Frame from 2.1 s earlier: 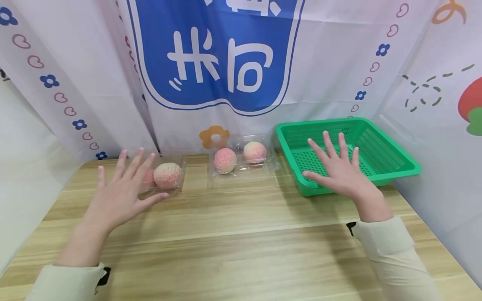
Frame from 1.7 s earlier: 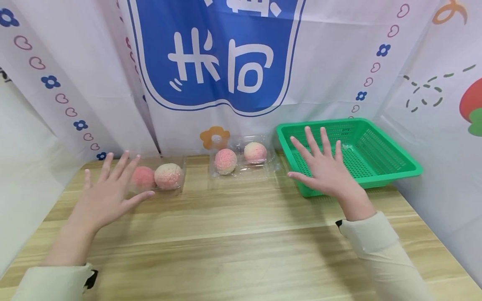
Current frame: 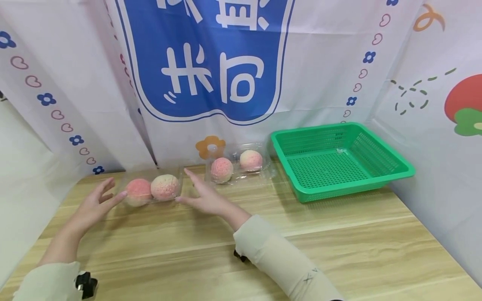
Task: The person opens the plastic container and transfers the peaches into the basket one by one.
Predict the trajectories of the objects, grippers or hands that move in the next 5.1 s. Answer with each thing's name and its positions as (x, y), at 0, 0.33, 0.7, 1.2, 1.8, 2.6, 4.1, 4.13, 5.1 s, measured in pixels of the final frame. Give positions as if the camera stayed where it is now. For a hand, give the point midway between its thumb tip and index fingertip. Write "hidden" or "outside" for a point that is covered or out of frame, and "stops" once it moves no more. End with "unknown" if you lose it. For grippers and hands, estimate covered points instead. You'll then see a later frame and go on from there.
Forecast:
clear plastic clamshell container: (152, 187) (152, 187) (152, 187) (151, 188) (154, 187) (156, 186) (221, 186) (223, 187) (245, 210)
pale yellow-pink peach: (165, 187) (165, 187) (165, 188) (164, 187) (169, 187) (171, 184) (237, 189) (238, 189) (260, 212)
rosy pink peach: (138, 192) (138, 192) (138, 193) (137, 192) (141, 193) (142, 191) (206, 194) (208, 194) (230, 216)
left hand: (113, 184) (113, 186) (117, 187) (119, 189) (123, 190) (122, 191) (184, 197) (186, 198) (209, 220)
right hand: (175, 182) (175, 184) (174, 184) (174, 186) (175, 185) (180, 181) (248, 188) (250, 188) (272, 211)

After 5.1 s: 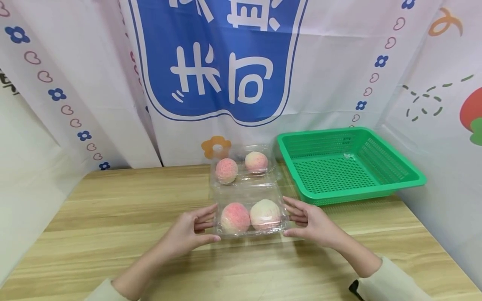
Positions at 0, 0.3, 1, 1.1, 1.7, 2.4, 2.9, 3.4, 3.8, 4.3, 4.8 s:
left hand: (213, 221) (216, 222) (211, 218) (210, 216) (210, 214) (211, 225) (215, 229) stops
right hand: (277, 214) (278, 217) (275, 209) (269, 206) (226, 213) (221, 222) (228, 223) (226, 222) (224, 222) (221, 223) (229, 221)

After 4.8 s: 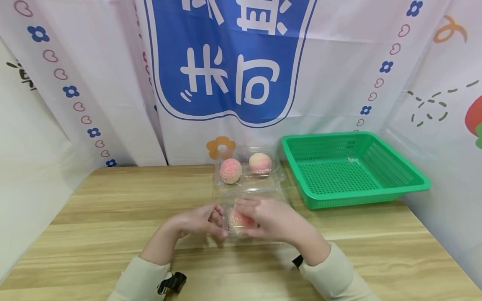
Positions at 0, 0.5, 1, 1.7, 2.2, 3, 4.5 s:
clear plastic clamshell container: (258, 215) (257, 214) (256, 215) (257, 215) (255, 213) (250, 212) (247, 210)
left hand: (218, 226) (219, 223) (220, 222) (224, 221) (222, 221) (216, 219) (211, 211)
right hand: (234, 219) (263, 203) (264, 214) (265, 214) (270, 209) (267, 206) (269, 173)

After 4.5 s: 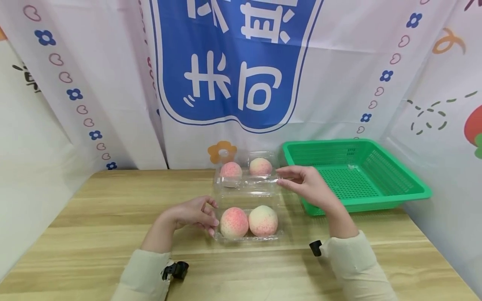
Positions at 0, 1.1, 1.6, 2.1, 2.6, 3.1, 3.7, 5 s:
right hand: (270, 178) (272, 164) (288, 162) (269, 192) (252, 207) (249, 217) (248, 219) (247, 221)

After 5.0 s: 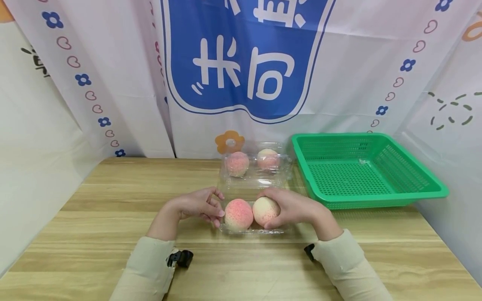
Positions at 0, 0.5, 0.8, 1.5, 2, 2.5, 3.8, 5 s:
pale yellow-pink peach: (267, 212) (267, 208) (269, 206) (271, 199) (275, 194) (282, 187) (328, 167) (328, 181)
right hand: (254, 214) (255, 211) (256, 208) (260, 201) (264, 196) (271, 189) (318, 167) (317, 180)

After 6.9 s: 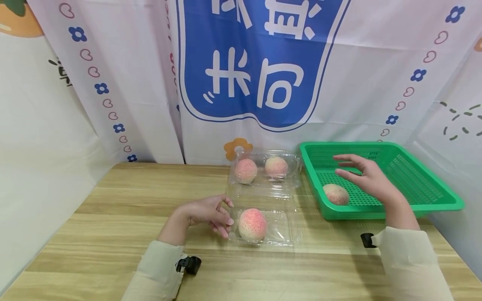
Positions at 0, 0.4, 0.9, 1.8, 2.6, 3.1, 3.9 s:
right hand: (328, 165) (321, 159) (276, 178) (249, 208) (243, 219) (243, 222) (245, 225)

